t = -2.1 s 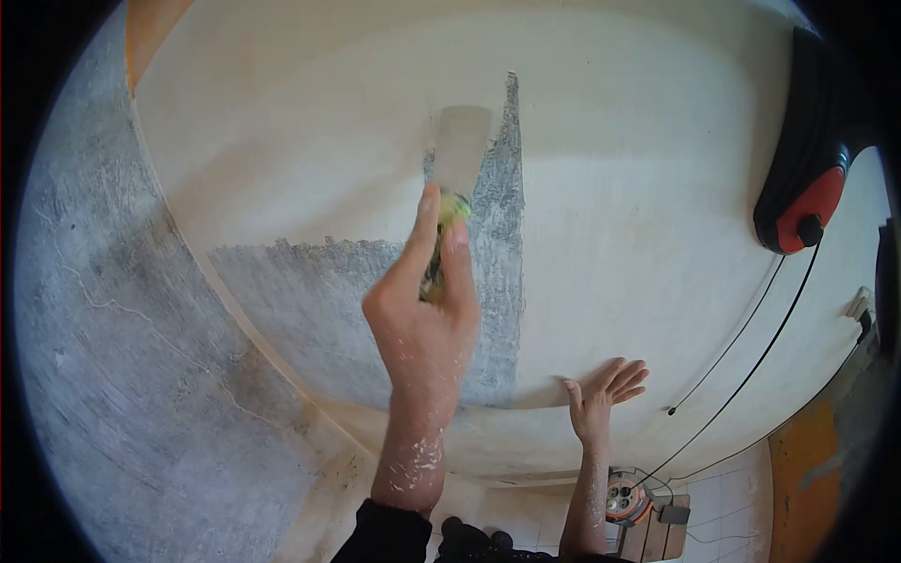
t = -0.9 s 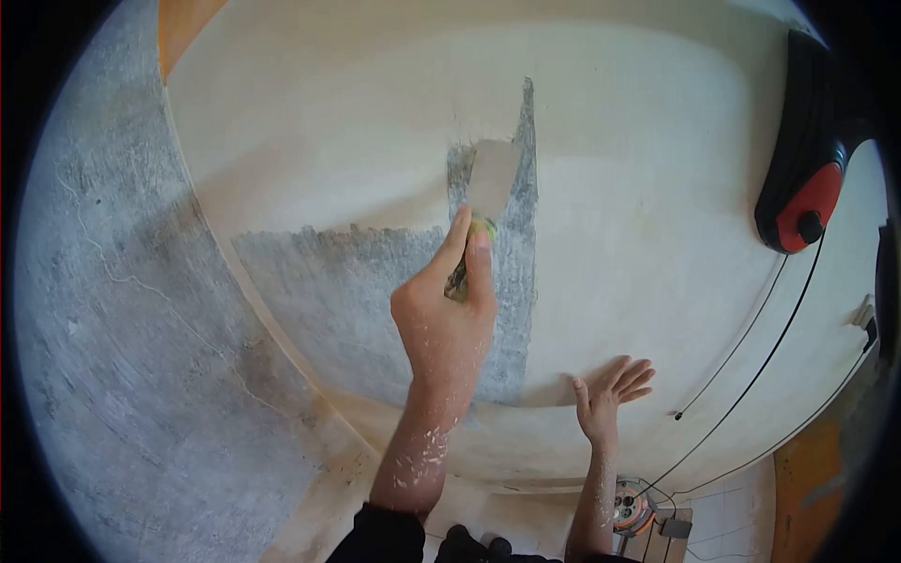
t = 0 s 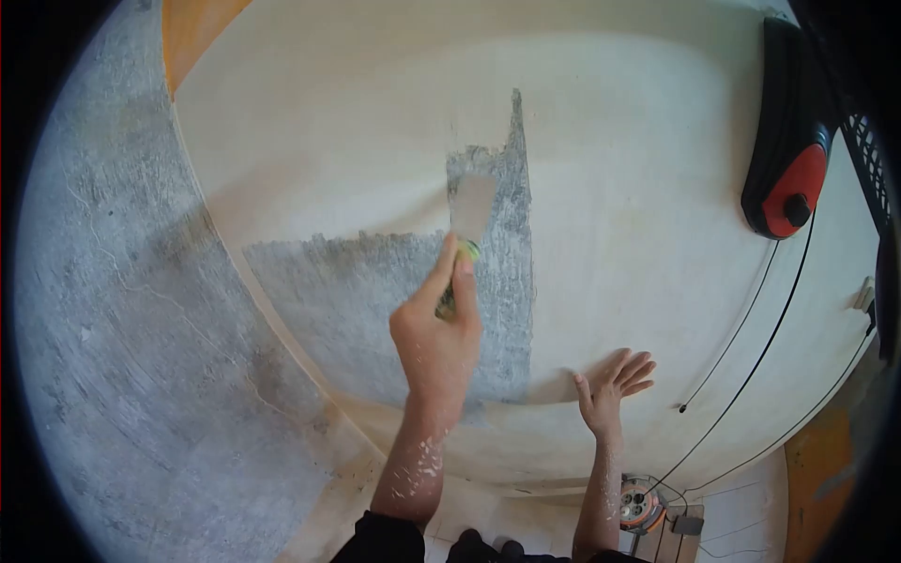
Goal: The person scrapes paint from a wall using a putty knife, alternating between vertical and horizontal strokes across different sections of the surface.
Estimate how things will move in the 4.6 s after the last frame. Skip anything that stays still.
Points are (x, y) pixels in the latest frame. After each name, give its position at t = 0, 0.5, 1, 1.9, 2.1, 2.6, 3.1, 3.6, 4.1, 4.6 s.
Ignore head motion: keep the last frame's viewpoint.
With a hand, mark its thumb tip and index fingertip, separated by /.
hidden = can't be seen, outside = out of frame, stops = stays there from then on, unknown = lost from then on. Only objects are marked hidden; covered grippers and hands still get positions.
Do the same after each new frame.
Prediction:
putty knife with green-yellow handle: (467, 235) (483, 227) (481, 212) (492, 206) (487, 205) (478, 203) (474, 153) (481, 193) (480, 188) (472, 191)
left hand: (466, 248)/(445, 223) (486, 264)/(470, 236) (486, 242)/(468, 218) (494, 235)/(474, 211) (487, 229)/(466, 205) (478, 230)/(458, 207) (477, 190)/(454, 172) (475, 225)/(460, 206) (481, 210)/(455, 192) (471, 203)/(452, 186)

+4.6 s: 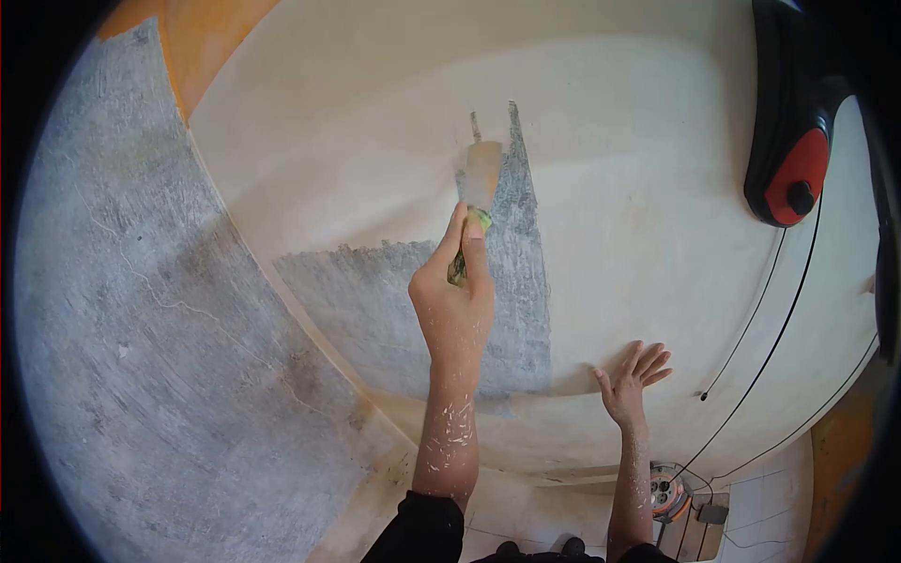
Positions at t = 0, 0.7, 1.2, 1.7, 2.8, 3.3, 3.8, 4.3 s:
putty knife with green-yellow handle: (477, 204) (489, 231) (494, 229) (491, 226) (481, 231) (498, 222) (488, 162) (487, 188)
left hand: (476, 217)/(459, 200) (488, 258)/(475, 232) (489, 254)/(476, 229) (490, 241)/(476, 222) (481, 260)/(459, 233) (506, 256)/(493, 229) (496, 201)/(481, 171) (494, 219)/(476, 197)

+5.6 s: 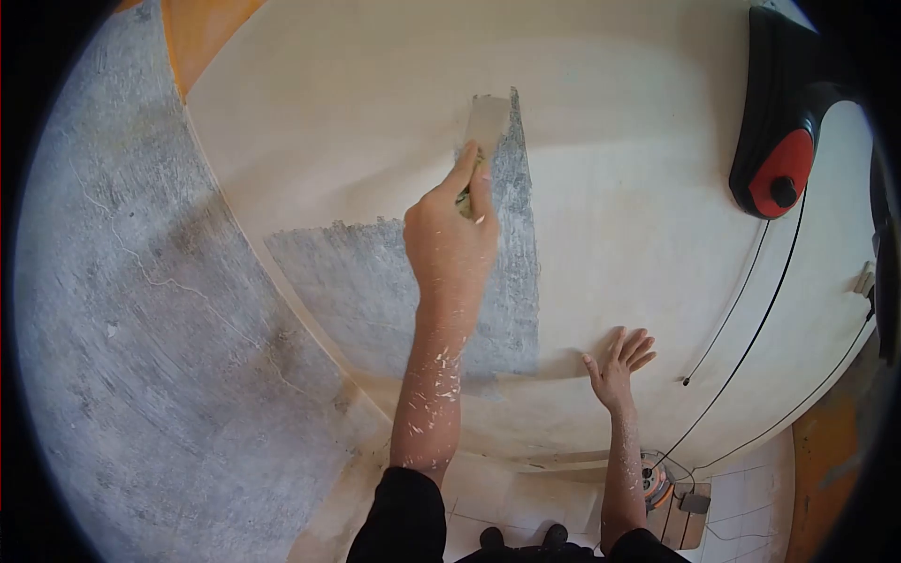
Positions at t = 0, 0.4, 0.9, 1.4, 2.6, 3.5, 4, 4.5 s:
putty knife with green-yellow handle: (480, 146) (476, 167) (495, 180) (498, 150) (504, 132) (507, 186) (498, 159) (482, 213)
left hand: (486, 177)/(472, 155) (477, 181)/(466, 158) (500, 214)/(486, 190) (503, 181)/(490, 162) (515, 169)/(498, 150) (516, 214)/(498, 196) (510, 186)/(491, 169) (490, 244)/(473, 225)

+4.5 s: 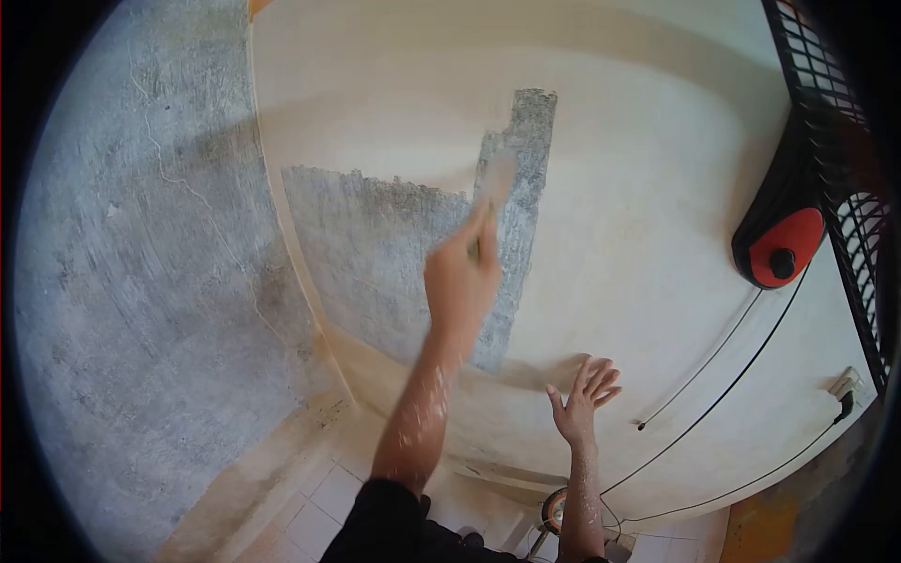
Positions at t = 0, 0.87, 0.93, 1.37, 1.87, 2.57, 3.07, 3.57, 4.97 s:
putty knife with green-yellow handle: (493, 196) (461, 277) (464, 285) (500, 257) (507, 173) (502, 163) (492, 167) (498, 137) (496, 117)
left hand: (491, 225)/(481, 205) (449, 307)/(454, 282) (449, 309)/(455, 286) (382, 295)/(388, 279) (320, 250)/(311, 240) (337, 238)/(331, 227) stops
right hand: (549, 388)/(590, 358) (425, 330)/(468, 305) (430, 322)/(466, 299) (485, 291)/(498, 258) (493, 206)/(507, 177) (485, 190)/(505, 171) (477, 195)/(494, 169) (479, 176)/(498, 152) (480, 147)/(508, 134)

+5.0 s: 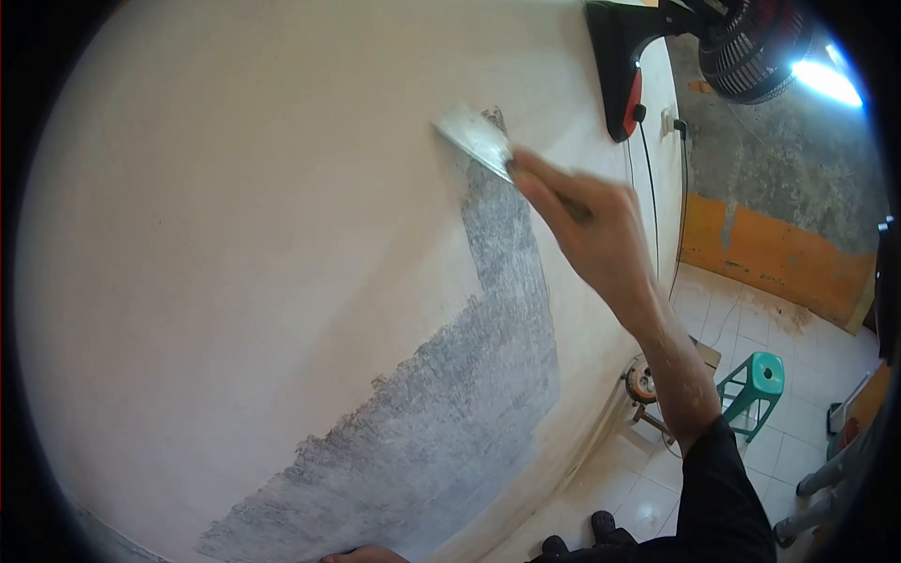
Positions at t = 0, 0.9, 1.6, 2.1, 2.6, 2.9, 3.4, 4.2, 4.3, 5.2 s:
putty knife with green-yellow handle: (504, 162) (526, 218) (518, 217) (521, 220) (520, 212) (519, 189) (521, 188) (516, 208) (501, 169) (514, 173)
right hand: (538, 202)/(533, 170) (550, 247)/(550, 213) (538, 243)/(544, 210) (539, 242)/(543, 208) (538, 219)/(536, 191) (541, 222)/(542, 194) (541, 222)/(541, 200) (539, 218)/(534, 197) (535, 206)/(529, 187) (541, 213)/(538, 186)

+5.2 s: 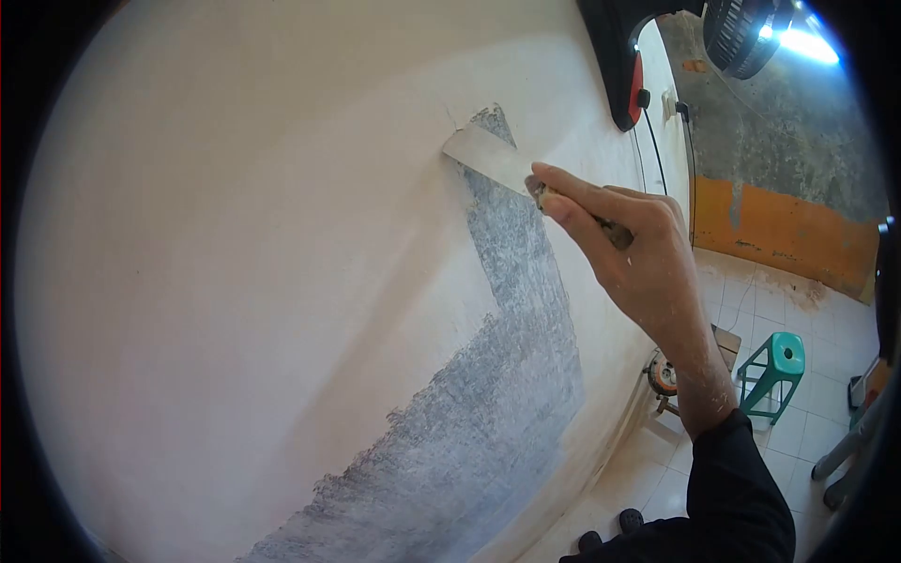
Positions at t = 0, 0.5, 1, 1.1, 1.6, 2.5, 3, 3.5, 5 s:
putty knife with green-yellow handle: (524, 177) (528, 178) (539, 242) (542, 253) (532, 251) (526, 243) (521, 237) (509, 342) (548, 246)
right hand: (559, 220)/(551, 190) (562, 226)/(555, 195) (570, 278)/(559, 241) (568, 286)/(557, 250) (559, 283)/(550, 250) (559, 274)/(545, 247) (556, 267)/(542, 238) (529, 369)/(524, 287) (577, 382)/(582, 325)

